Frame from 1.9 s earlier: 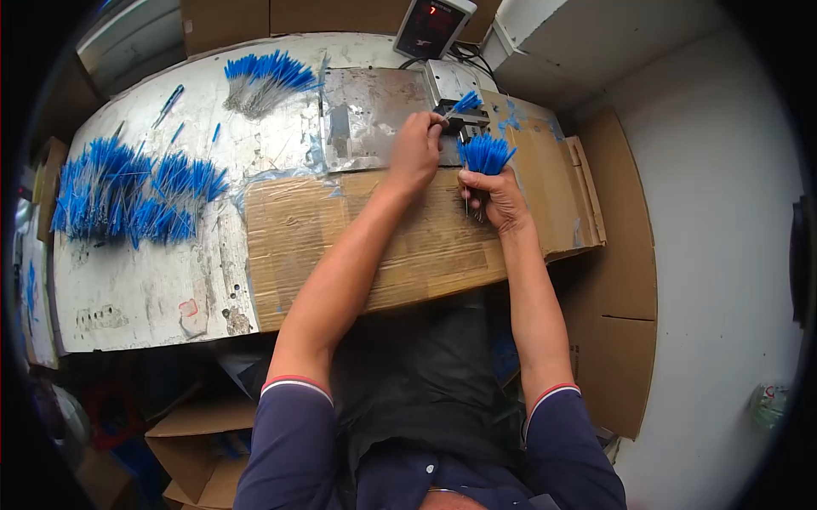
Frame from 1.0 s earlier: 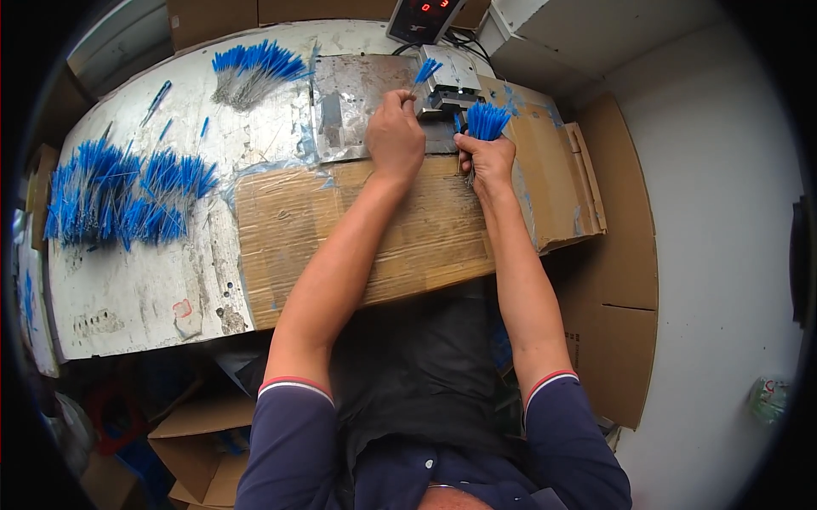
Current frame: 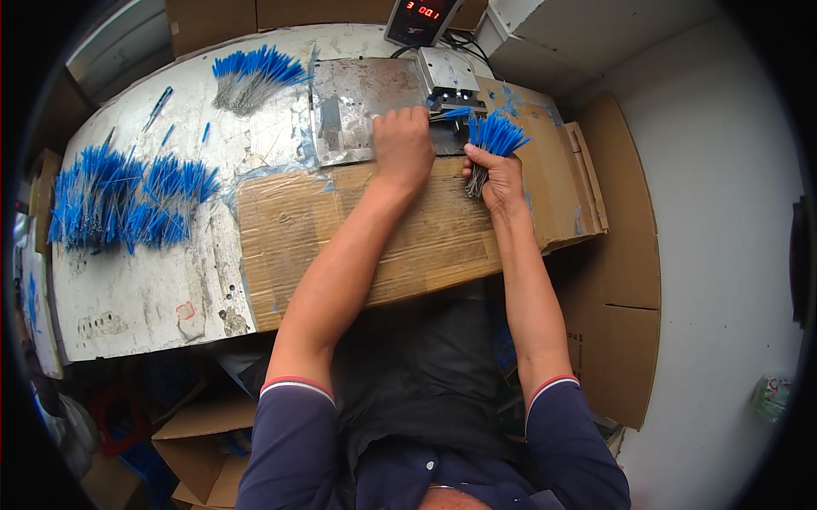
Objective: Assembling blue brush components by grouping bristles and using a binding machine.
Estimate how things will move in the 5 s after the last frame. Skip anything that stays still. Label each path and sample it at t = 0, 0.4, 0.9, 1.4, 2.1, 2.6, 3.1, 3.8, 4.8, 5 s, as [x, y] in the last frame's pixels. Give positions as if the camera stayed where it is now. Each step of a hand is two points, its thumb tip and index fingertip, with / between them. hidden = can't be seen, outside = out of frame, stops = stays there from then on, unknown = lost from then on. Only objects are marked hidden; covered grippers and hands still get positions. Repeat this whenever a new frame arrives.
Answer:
small bunch of blue wire brushes: [451, 115] [449, 97] [461, 98] [429, 77] [422, 79] [445, 98] [451, 114] [438, 91] [447, 102] [448, 103]
left hand: [423, 123]/[424, 120] [425, 115]/[424, 113] [437, 118]/[437, 112] [418, 105]/[415, 102] [411, 105]/[408, 100] [420, 115]/[420, 111] [421, 125]/[424, 122] [414, 112]/[410, 110] [424, 118]/[422, 117] [424, 119]/[421, 120]

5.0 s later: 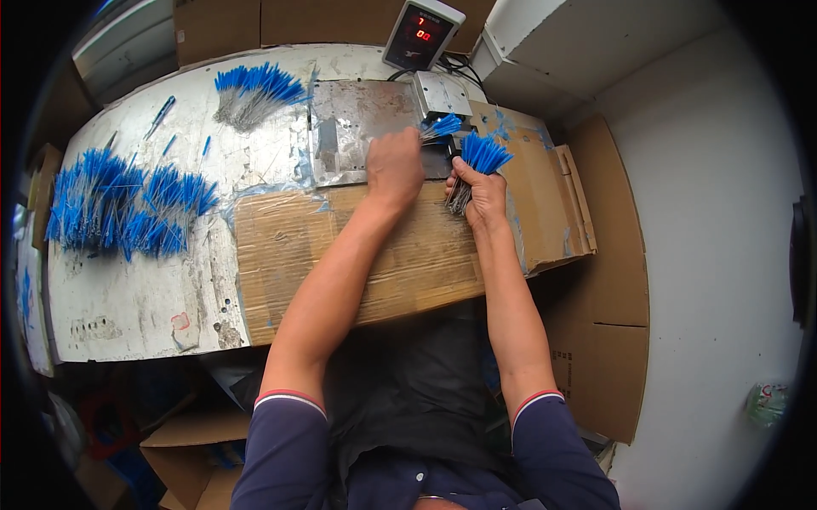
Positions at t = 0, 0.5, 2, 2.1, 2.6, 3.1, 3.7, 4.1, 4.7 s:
small bunch of blue wire brushes: [442, 127] [447, 142] [449, 120] [444, 118] [422, 104] [414, 102] [442, 127] [443, 135] [422, 110]
left hand: [418, 143]/[415, 143] [417, 155]/[422, 149] [429, 140]/[429, 135] [427, 139]/[426, 134] [411, 129]/[409, 128] [404, 124]/[401, 123] [412, 149]/[418, 140] [412, 153]/[416, 147] [403, 130]/[400, 131]
right hand: [455, 160]/[460, 164] [460, 167]/[463, 168] [440, 174]/[447, 172] [440, 173]/[446, 172] [449, 160]/[453, 158] [450, 159]/[454, 157] [457, 165]/[463, 161] [455, 164]/[463, 163] [451, 160]/[457, 159]

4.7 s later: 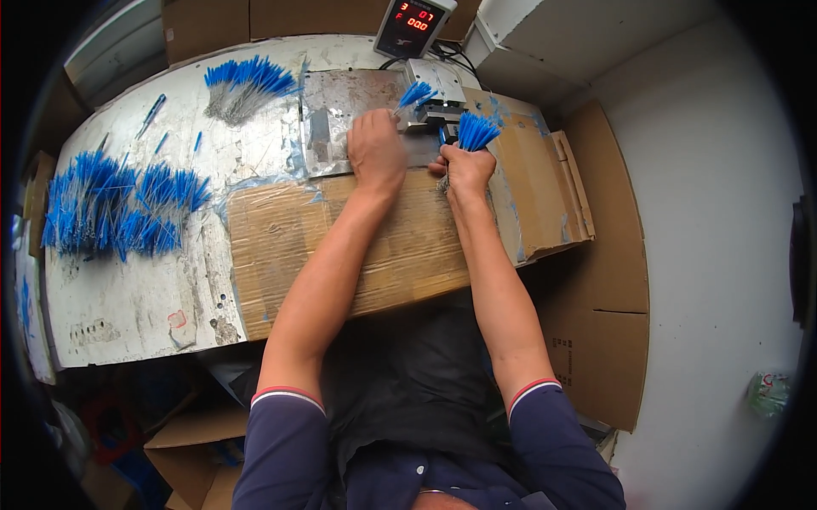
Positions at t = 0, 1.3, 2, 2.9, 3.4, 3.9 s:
large bundle of blue wire brushes: [472, 143] [469, 148] [473, 149] [471, 153] [464, 150] [453, 154]
small bunch of blue wire brushes: [414, 97] [419, 110] [424, 110] [429, 123] [423, 107] [442, 111]
left hand: [394, 118]/[391, 119] [400, 130]/[398, 131] [404, 124]/[400, 126] [406, 132]/[404, 131] [403, 125]/[399, 124] [425, 129]/[422, 129]
right hand: [445, 147]/[450, 146] [440, 152]/[450, 153] [454, 148]/[454, 150] [453, 156]/[452, 161] [443, 153]/[446, 157] [429, 160]/[432, 158]

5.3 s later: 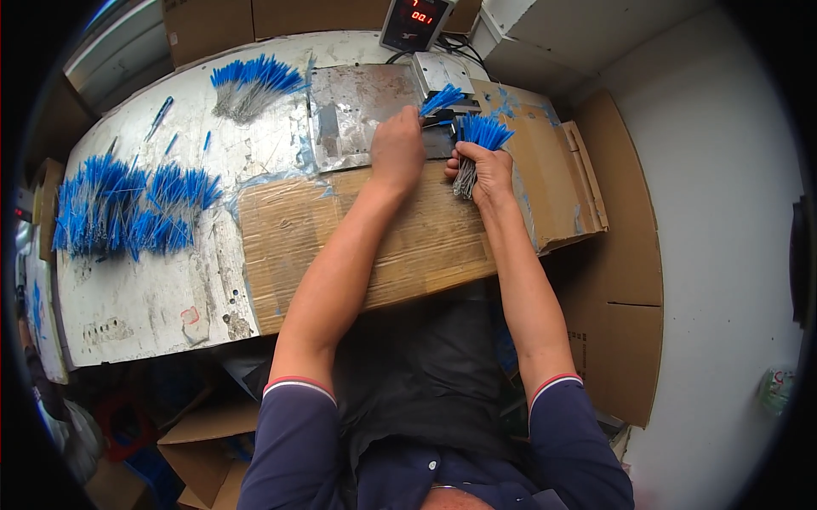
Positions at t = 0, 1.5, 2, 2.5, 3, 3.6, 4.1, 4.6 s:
small bunch of blue wire brushes: [439, 101] [442, 110] [444, 118] [424, 96] [438, 107] [445, 121] [429, 98] [435, 103]
left hand: [421, 120]/[415, 120] [418, 125]/[416, 123] [414, 134]/[417, 129] [406, 116]/[403, 114] [413, 123]/[414, 117] [415, 133]/[419, 127] [403, 122]/[407, 113] [407, 121]/[411, 112]

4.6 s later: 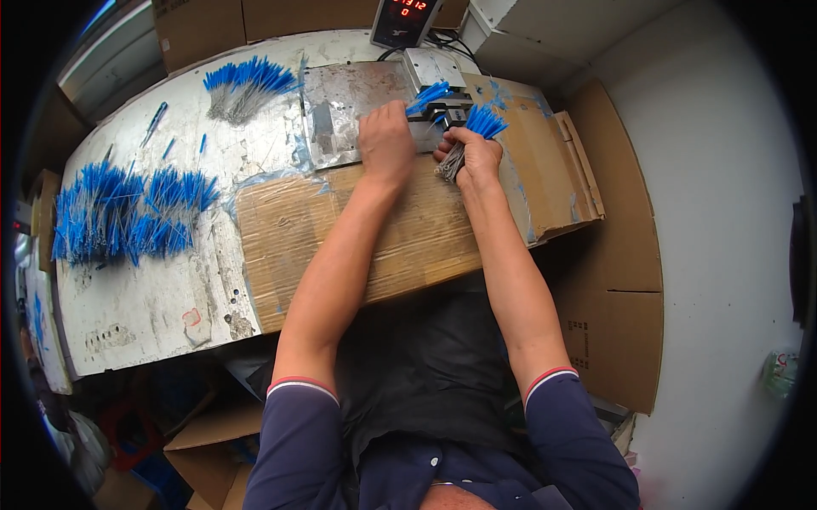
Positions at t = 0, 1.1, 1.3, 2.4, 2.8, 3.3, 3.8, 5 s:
large bundle of blue wire brushes: [477, 131] [478, 138] [478, 136] [484, 150] [460, 141] [473, 143] [468, 141] [478, 144]
small bunch of blue wire brushes: [426, 97] [434, 109] [421, 94] [438, 126] [426, 128] [337, 94] [328, 133] [374, 112]
left hand: [400, 116]/[404, 107] [407, 127]/[410, 119] [399, 119]/[402, 112] [396, 134]/[401, 126] [399, 137]/[402, 132] [366, 103]/[365, 100] [354, 135]/[357, 130] [382, 134]/[376, 132]

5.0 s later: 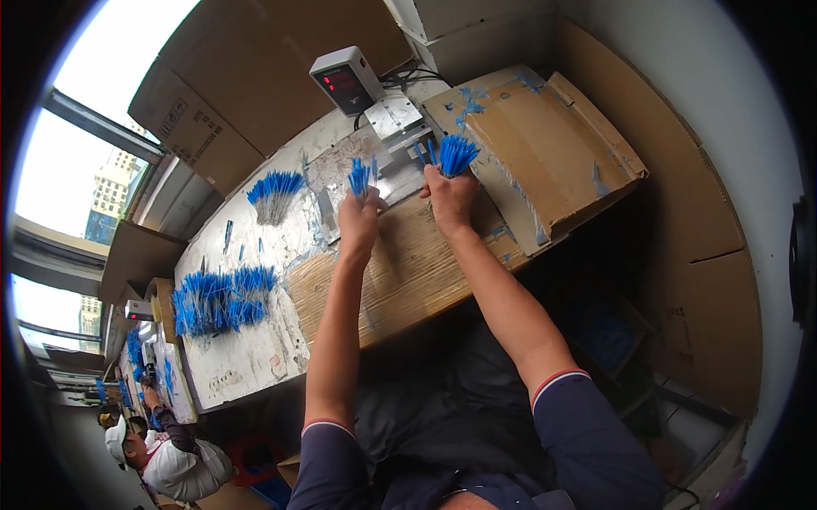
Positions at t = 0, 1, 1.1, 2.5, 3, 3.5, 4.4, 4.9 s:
large bundle of blue wire brushes: [454, 164] [443, 162] [443, 160] [457, 163] [445, 160] [445, 152] [443, 165] [424, 176]
small bunch of blue wire brushes: [360, 178] [355, 179] [355, 179] [395, 163] [371, 161] [369, 163] [398, 162] [383, 163]
left hand: [374, 193]/[371, 193] [379, 176]/[386, 175] [377, 176]/[386, 174] [390, 183]/[389, 179] [374, 180]/[373, 176] [370, 177]/[362, 167] [392, 179]/[387, 173] [383, 173]/[382, 170]
right hand: [431, 166]/[432, 172] [425, 173]/[427, 179] [426, 173]/[427, 180] [435, 164]/[441, 168] [427, 178]/[432, 179] [427, 168]/[431, 169] [427, 175]/[432, 175] [414, 191]/[416, 190]

